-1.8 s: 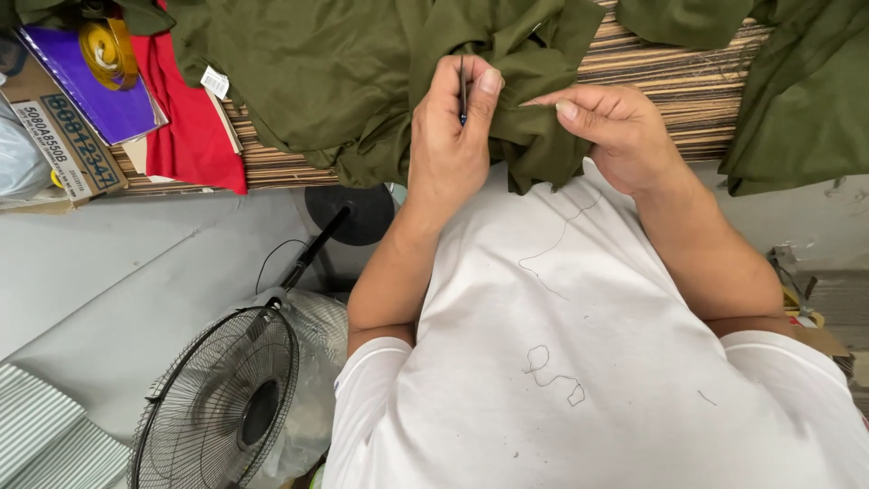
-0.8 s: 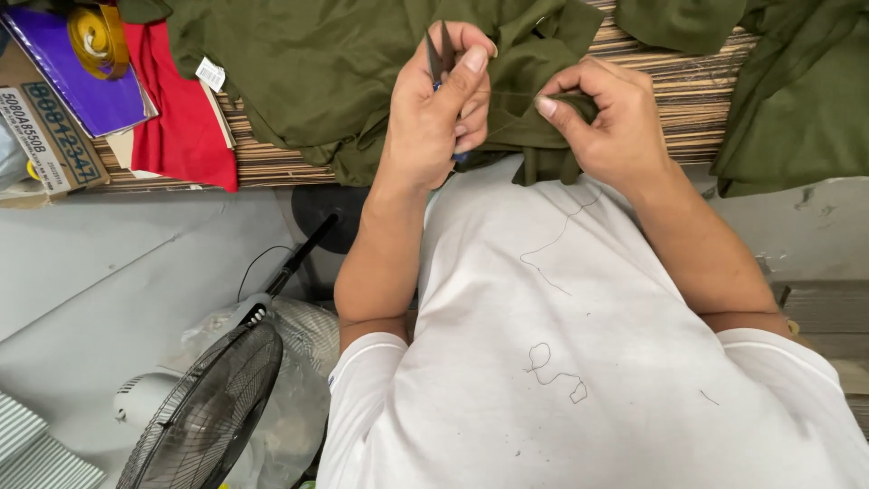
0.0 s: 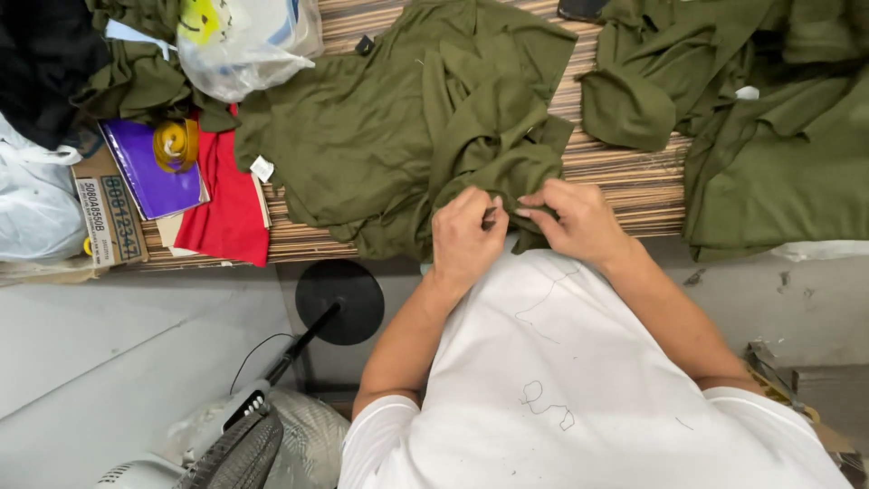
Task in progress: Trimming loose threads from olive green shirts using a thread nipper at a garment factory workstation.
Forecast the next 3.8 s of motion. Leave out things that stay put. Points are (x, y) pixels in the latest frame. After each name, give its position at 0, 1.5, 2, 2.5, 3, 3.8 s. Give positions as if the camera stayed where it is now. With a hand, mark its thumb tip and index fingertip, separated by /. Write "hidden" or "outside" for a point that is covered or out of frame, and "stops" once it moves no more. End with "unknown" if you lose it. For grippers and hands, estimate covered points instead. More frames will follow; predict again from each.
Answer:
blue-handled thread nipper: (487, 217) (443, 207) (376, 178) (383, 184) (296, 239) (352, 136)
olive green shirt with white tag: (428, 129) (398, 137) (385, 130) (390, 132) (386, 146) (418, 124)
left hand: (498, 203)/(482, 227) (472, 211)/(473, 204) (408, 187)/(405, 195) (422, 187)/(413, 191) (340, 244)/(337, 247) (363, 130)/(385, 114)
right hand: (525, 210)/(528, 208) (572, 189)/(567, 189) (482, 206)/(483, 192) (436, 216)/(447, 212) (409, 303)/(424, 274) (474, 194)/(470, 179)

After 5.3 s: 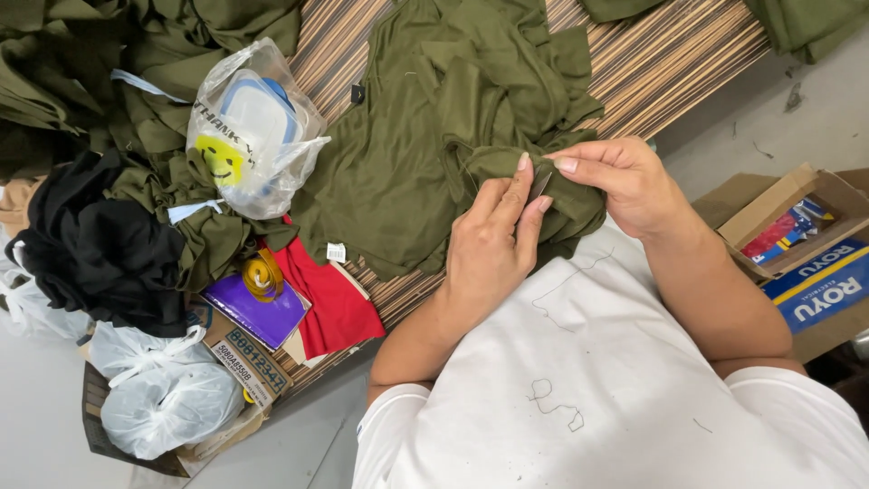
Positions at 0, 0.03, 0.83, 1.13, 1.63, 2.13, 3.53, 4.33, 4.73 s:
blue-handled thread nipper: (531, 198) (531, 199) (530, 202) (528, 198) (527, 197) (529, 199) (521, 210) (497, 216) (488, 196)
left hand: (544, 200)/(529, 158) (545, 200)/(530, 158) (540, 204)/(527, 162) (539, 200)/(526, 158) (538, 201)/(523, 159) (541, 202)/(527, 160) (542, 201)/(520, 163) (525, 205)/(505, 169) (506, 193)/(501, 162)
right hand: (560, 165)/(537, 163) (561, 164)/(538, 163) (563, 165)/(543, 164) (560, 167)/(543, 166) (560, 163)/(542, 162) (558, 165)/(539, 168) (547, 192)/(541, 196) (537, 187)/(536, 185) (547, 190)/(547, 180)

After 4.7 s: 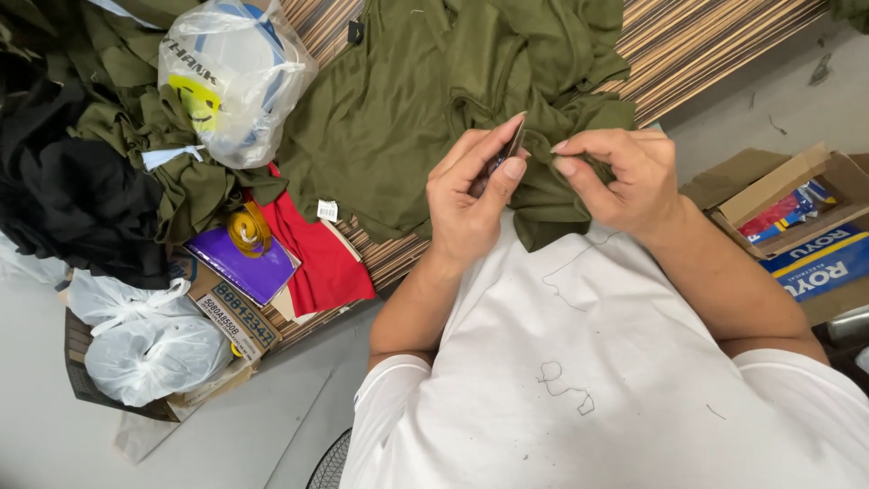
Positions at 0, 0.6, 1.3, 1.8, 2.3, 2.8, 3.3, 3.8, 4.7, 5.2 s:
blue-handled thread nipper: (497, 160) (456, 154) (507, 135) (516, 141) (522, 170) (482, 136) (534, 163) (536, 163) (533, 192) (437, 210)
olive green shirt with white tag: (455, 98) (450, 94) (445, 95) (454, 84) (459, 81) (454, 91) (457, 94) (460, 98) (457, 81) (442, 96)
left hand: (518, 158)/(515, 121) (478, 137)/(471, 108) (533, 129)/(529, 130) (542, 124)/(549, 134) (537, 168)/(528, 174) (509, 127)/(518, 105) (555, 146)/(573, 135) (531, 145)/(537, 144) (551, 178)/(551, 192) (432, 175)/(455, 187)
right hand: (561, 156)/(562, 145) (587, 130)/(583, 135) (568, 145)/(570, 143) (553, 149)/(555, 140) (571, 166)/(564, 166) (595, 133)/(583, 128) (589, 141)/(577, 136) (548, 177)/(546, 134) (536, 142)/(537, 148) (513, 179)/(503, 156)

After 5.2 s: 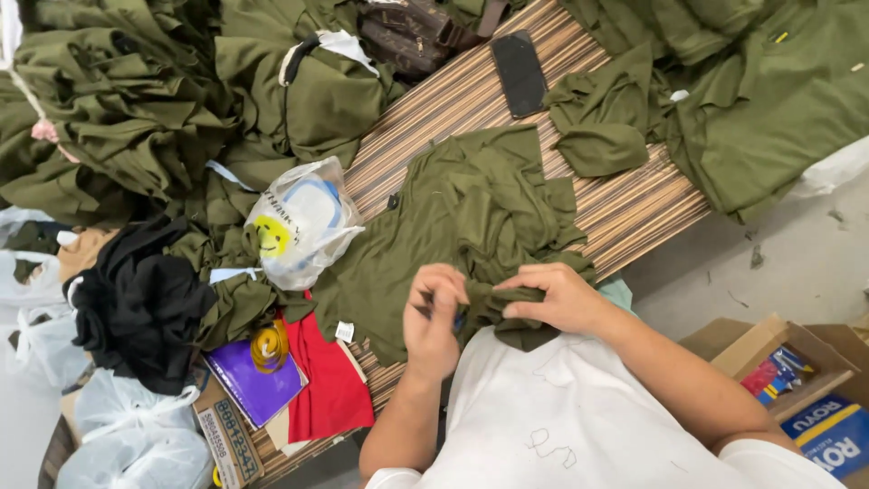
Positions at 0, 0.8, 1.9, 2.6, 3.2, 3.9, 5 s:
blue-handled thread nipper: (448, 312) (438, 243) (387, 231) (492, 269) (458, 260) (471, 267) (491, 253)
olive green shirt with white tag: (455, 242) (465, 228) (472, 231) (464, 224) (454, 231) (446, 233) (456, 226)
left hand: (447, 286)/(462, 298) (437, 216)/(444, 224) (393, 202)/(394, 212) (499, 278)/(492, 273) (489, 249)/(457, 268) (470, 239)/(478, 257) (519, 258)/(518, 241)
right hand: (504, 306)/(496, 288) (479, 258)/(490, 239) (543, 284)/(566, 282) (521, 265)/(522, 264) (534, 268)/(525, 250) (521, 257)/(529, 264) (536, 256)/(530, 254)

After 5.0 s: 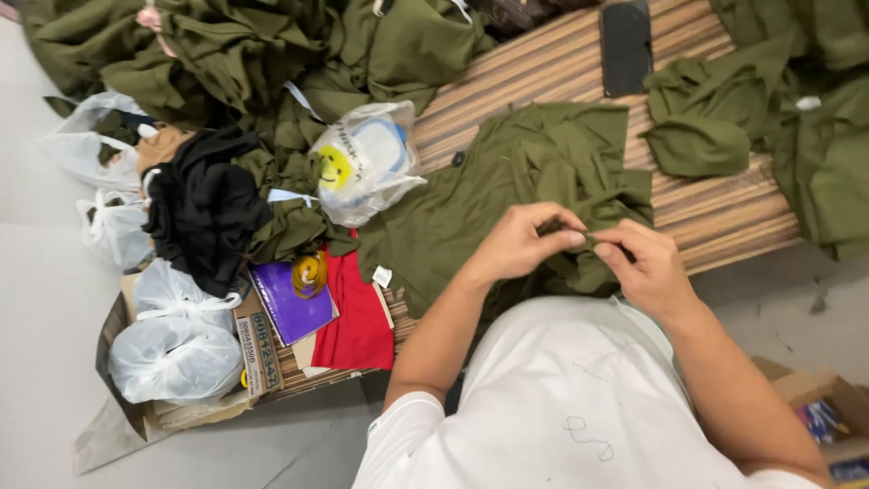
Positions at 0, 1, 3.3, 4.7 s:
blue-handled thread nipper: (554, 228) (436, 197) (462, 210) (437, 206)
olive green shirt with white tag: (516, 197) (521, 214) (521, 214) (507, 222)
left hand: (583, 239)/(586, 222) (456, 183)/(460, 189) (473, 198)/(484, 208) (459, 195)/(459, 200)
right hand: (600, 242)/(593, 239) (561, 238)/(556, 223) (487, 146)/(480, 152) (483, 213)/(478, 212)

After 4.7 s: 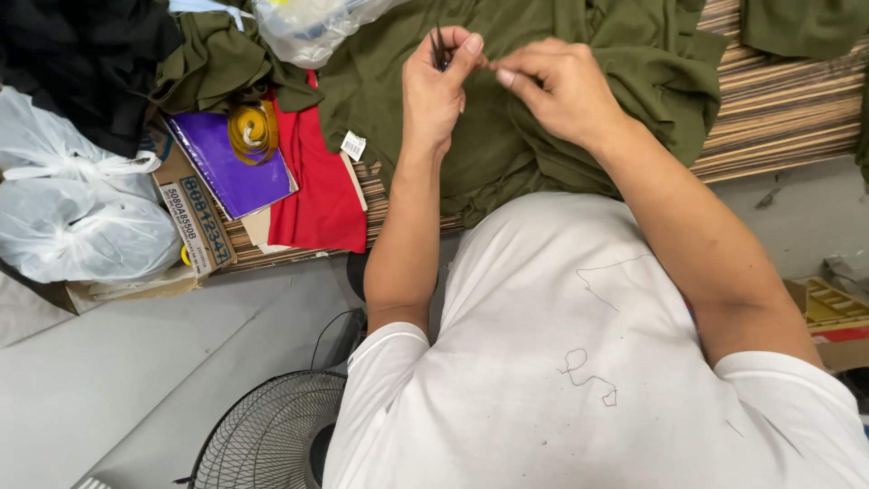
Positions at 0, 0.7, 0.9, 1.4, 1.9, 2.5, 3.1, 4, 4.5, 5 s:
blue-handled thread nipper: (441, 54) (502, 89) (504, 85) (470, 93) (481, 100) (483, 100) (570, 110) (577, 150) (583, 151) (633, 204)
olive green shirt with white tag: (523, 88) (524, 94) (528, 92) (520, 102) (520, 102) (520, 102) (526, 103) (533, 102) stops
left hand: (478, 41)/(473, 49) (511, 93)/(514, 68) (507, 90)/(517, 71) (502, 90)/(492, 85) (521, 102)/(494, 82) (507, 105)/(500, 85) (549, 115)/(577, 96) (609, 153)/(607, 148) (614, 142)/(609, 154) (639, 210)/(652, 159)
right hand: (503, 75)/(496, 71) (500, 39)/(492, 39) (498, 37)/(490, 40) (859, 224)/(827, 231) (712, 230)/(721, 226) (633, 172)/(637, 152) (654, 135)/(645, 135) (664, 152)/(656, 152) (665, 166)/(655, 165) (669, 167)/(652, 161)

